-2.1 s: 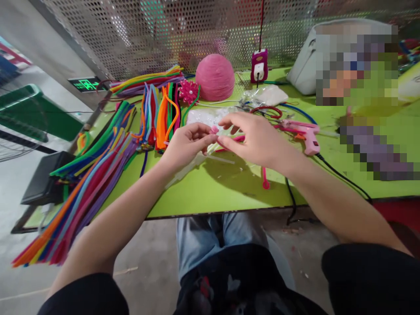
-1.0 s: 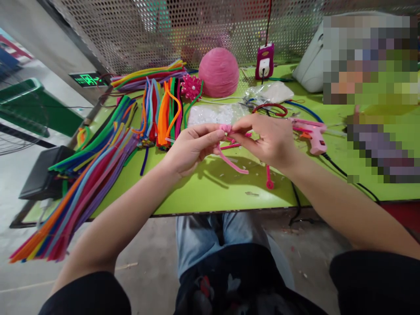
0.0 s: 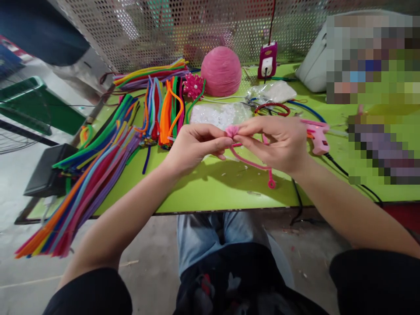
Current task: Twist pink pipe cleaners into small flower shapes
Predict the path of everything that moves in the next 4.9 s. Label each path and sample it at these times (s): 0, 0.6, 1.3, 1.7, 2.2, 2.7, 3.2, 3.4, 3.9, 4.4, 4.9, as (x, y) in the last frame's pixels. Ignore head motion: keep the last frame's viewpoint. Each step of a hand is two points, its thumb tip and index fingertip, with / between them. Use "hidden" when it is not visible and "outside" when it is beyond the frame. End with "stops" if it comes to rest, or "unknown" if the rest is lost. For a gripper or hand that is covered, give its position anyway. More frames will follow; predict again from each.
light pink pipe cleaner: (232, 133) (231, 134) (223, 123) (234, 126) (223, 138) (223, 144) (224, 141) (222, 138) (226, 138) (223, 140) (225, 142)
left hand: (236, 139)/(230, 142) (239, 141)/(225, 148) (234, 130)/(219, 135) (242, 138)/(234, 138) (234, 124)/(224, 146) (236, 124)/(219, 153) (233, 125)/(219, 154) (229, 122)/(220, 148) (224, 127)/(217, 149) (231, 122)/(221, 157) (232, 127)/(218, 155)
right hand: (237, 138)/(235, 142) (241, 142)/(234, 147) (336, 61)/(303, 83) (231, 131)/(235, 131) (227, 141)/(225, 142) (228, 143)/(223, 144) (225, 143)/(224, 145) (224, 141)/(225, 144) (224, 140)/(223, 145) (227, 145)/(229, 148) (224, 145)/(227, 149)

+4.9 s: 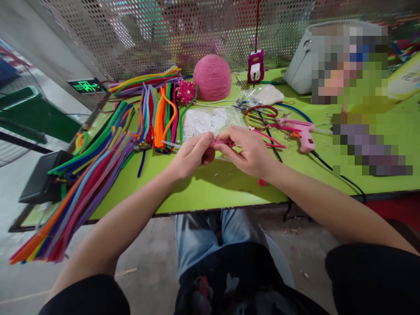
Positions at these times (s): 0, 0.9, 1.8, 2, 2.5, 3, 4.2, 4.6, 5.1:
light pink pipe cleaner: (215, 143) (211, 153) (210, 144) (210, 143) (213, 146) (210, 153) (216, 138) (217, 132) (217, 130)
left hand: (220, 129)/(209, 155) (222, 133)/(206, 160) (214, 131)/(202, 156) (217, 126)/(206, 158) (228, 131)/(207, 154) (223, 131)/(209, 158) (223, 144)/(213, 136) (214, 139)/(210, 136) (210, 139)/(214, 137)
right hand: (214, 146)/(217, 149) (213, 154)/(217, 155) (204, 151)/(207, 157) (210, 149)/(211, 154) (221, 145)/(220, 148) (213, 153)/(216, 154) (218, 141)/(220, 147) (220, 139)/(220, 141) (220, 137)/(217, 137)

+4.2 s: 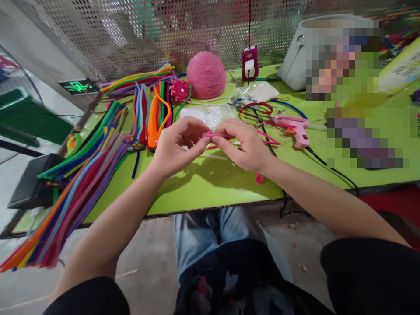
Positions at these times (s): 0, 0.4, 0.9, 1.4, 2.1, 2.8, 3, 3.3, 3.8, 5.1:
light pink pipe cleaner: (209, 136) (211, 130) (210, 128) (211, 133) (206, 147) (200, 140) (198, 142) (200, 142) (216, 167) (208, 148)
left hand: (216, 142)/(206, 134) (207, 137)/(204, 134) (203, 137)/(208, 136) (204, 129)/(204, 135) (209, 126)/(201, 158) (191, 117)/(193, 148) (194, 116)/(193, 149) (195, 118)/(195, 148) (212, 153)/(194, 158) (202, 134)/(195, 149)
right hand: (211, 139)/(214, 145) (213, 137)/(213, 139) (213, 135)/(211, 135) (212, 137)/(213, 143) (206, 149)/(209, 157) (210, 142)/(204, 140) (207, 145)/(199, 144) (200, 145)/(205, 151) (199, 159)/(208, 161) (199, 144)/(211, 149)

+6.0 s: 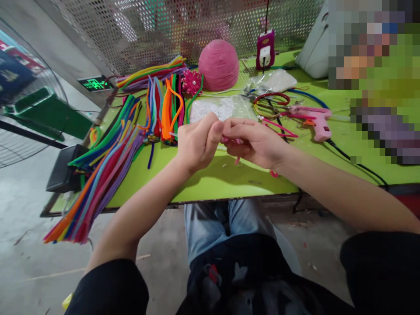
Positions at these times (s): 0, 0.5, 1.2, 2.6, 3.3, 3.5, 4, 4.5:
light pink pipe cleaner: (224, 138) (226, 123) (227, 121) (228, 120) (228, 125) (227, 134) stops
left hand: (219, 122)/(215, 138) (227, 118)/(223, 131) (239, 126)/(229, 129) (236, 121)/(226, 122) (245, 130)/(229, 126) (237, 121)/(224, 129) (231, 111)/(227, 126) (234, 122)/(223, 126)
right hand: (216, 133)/(229, 140) (239, 117)/(228, 118) (236, 121)/(232, 127) (232, 123)/(228, 129) (235, 127)/(243, 139) (231, 127)/(236, 133) (231, 132)/(235, 137) (220, 122)/(233, 135)

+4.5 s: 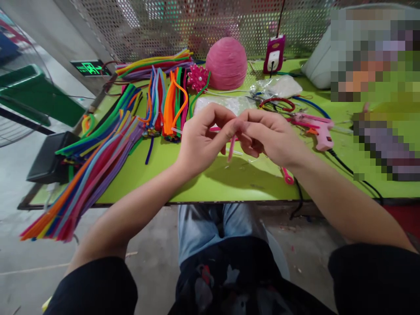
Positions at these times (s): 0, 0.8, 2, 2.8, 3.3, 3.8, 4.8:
light pink pipe cleaner: (234, 136) (233, 142) (231, 137) (240, 118) (240, 125) stops
left hand: (248, 124)/(233, 127) (255, 123)/(229, 143) (245, 120)/(229, 135) (242, 117)/(232, 135) (245, 129)/(235, 135) (247, 131)/(237, 137) (249, 129)/(236, 142)
right hand: (231, 123)/(243, 137) (244, 135)/(246, 144) (230, 132)/(239, 138) (235, 126)/(247, 134) (234, 131)/(243, 134) (236, 136)/(248, 136) (236, 136)/(253, 140)

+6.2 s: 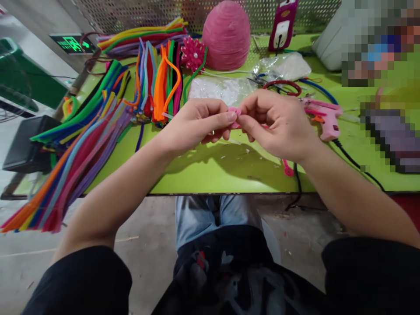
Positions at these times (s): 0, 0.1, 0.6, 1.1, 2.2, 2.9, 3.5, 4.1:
light pink pipe cleaner: (234, 115) (234, 116) (235, 122) (234, 115) (239, 133) (239, 108) (237, 113) (231, 119)
left hand: (241, 115)/(229, 128) (241, 118)/(230, 130) (240, 128)/(238, 125) (249, 120)/(234, 117) (236, 141)/(235, 142) (248, 109)/(236, 118) (245, 112)/(232, 129) (240, 120)/(224, 130)
right hand: (228, 124)/(240, 124) (232, 124)/(241, 127) (225, 127)/(241, 131) (228, 119)/(240, 123) (237, 139)/(246, 142) (236, 116)/(250, 121) (237, 118)/(241, 121) (235, 130)/(229, 133)

